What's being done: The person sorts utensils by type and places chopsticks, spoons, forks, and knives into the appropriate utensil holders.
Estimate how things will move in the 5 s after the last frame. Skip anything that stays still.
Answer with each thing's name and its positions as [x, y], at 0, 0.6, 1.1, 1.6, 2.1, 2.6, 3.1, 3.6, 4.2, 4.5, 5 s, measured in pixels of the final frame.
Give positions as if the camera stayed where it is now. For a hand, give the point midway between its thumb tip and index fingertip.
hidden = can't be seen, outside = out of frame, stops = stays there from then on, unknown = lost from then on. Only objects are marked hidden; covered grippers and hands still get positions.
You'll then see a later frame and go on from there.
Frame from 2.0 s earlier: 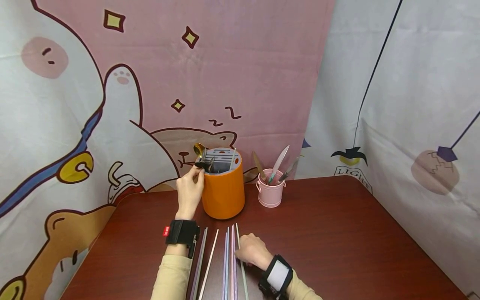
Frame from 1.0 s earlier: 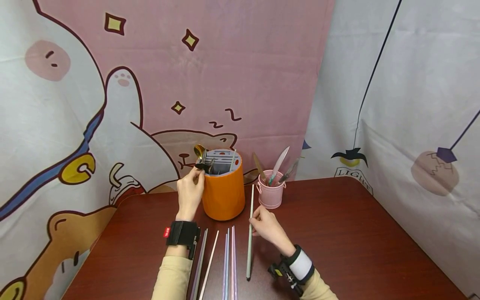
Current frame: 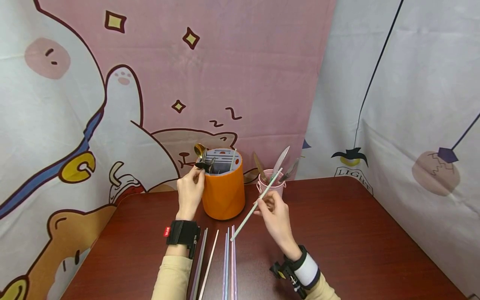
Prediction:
pale green chopstick: [257, 204] [275, 194] [279, 188] [265, 164] [249, 154] [238, 153] [234, 156] [218, 166] stops
right hand: [258, 201] [276, 194] [281, 186] [263, 162] [246, 155] [236, 154] [232, 159] [231, 164] [241, 174] [244, 192] [236, 240]

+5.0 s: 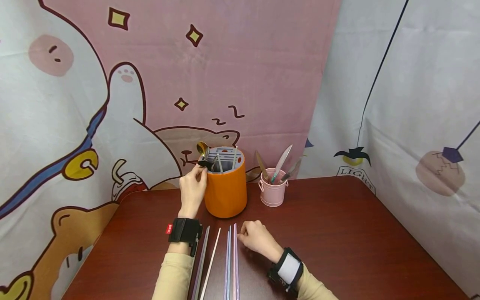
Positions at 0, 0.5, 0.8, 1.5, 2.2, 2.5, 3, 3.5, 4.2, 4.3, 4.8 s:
purple chopstick: [237, 263] [237, 263] [238, 262] [242, 258] [244, 224] [245, 212] [257, 185] [253, 161] [234, 153] [232, 155] [232, 164]
right hand: [238, 238] [240, 259] [237, 258] [239, 250] [244, 217] [245, 210] [254, 186] [249, 161] [230, 158] [229, 160] [230, 170]

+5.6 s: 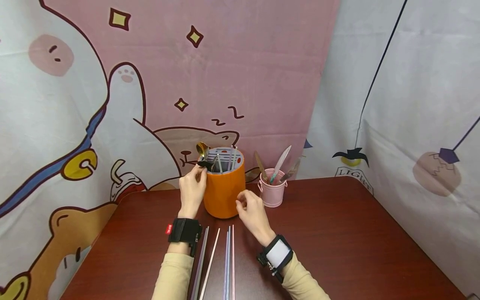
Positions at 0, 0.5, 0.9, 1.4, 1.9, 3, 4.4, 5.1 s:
pink chopstick: [233, 264] [233, 264] [233, 264] [232, 263] [237, 263] [248, 215] [266, 175] [238, 155]
right hand: [236, 202] [235, 234] [235, 257] [234, 259] [234, 259] [248, 213] [261, 175] [235, 158]

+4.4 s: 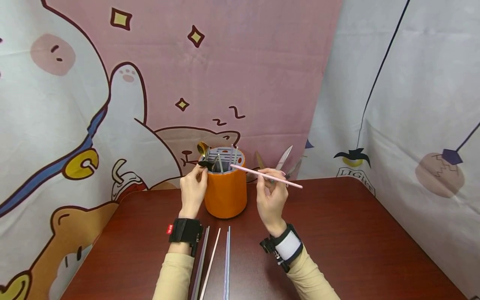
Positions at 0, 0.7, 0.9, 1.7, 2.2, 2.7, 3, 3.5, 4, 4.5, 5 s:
pink chopstick: [266, 176] [239, 155] [235, 156] hidden hidden hidden hidden hidden hidden hidden hidden
light blue chopstick: [229, 265] [229, 265] [229, 265] [229, 265] [229, 265] [229, 265] [229, 265] [229, 265] [228, 265] [234, 254] [241, 230]
right hand: [261, 175] [236, 158] [233, 161] [241, 181] [245, 209] [238, 243] [233, 256] [228, 263] [225, 263] [230, 250] [240, 223]

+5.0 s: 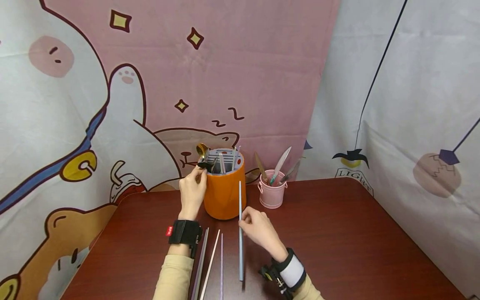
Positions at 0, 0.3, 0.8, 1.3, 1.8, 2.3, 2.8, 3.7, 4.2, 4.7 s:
light blue chopstick: [241, 231] [244, 217] [249, 204] [264, 195] [274, 187] [261, 161] [245, 151] [235, 158] stops
right hand: [240, 224] [243, 215] [248, 206] [259, 197] [266, 186] [255, 161] [240, 154] [234, 170] [246, 196] [248, 203]

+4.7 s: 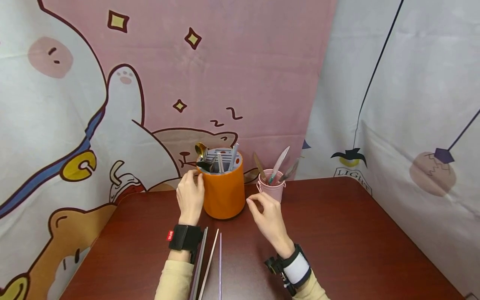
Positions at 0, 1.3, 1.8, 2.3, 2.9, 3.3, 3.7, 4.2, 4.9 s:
purple chopstick: [221, 268] hidden [223, 256] [223, 242] [230, 235] [231, 235] [232, 234] [234, 233] [238, 229]
right hand: [246, 202] [240, 213] [240, 211] [236, 214] [232, 220] [232, 223] [232, 224] [233, 224] [238, 219]

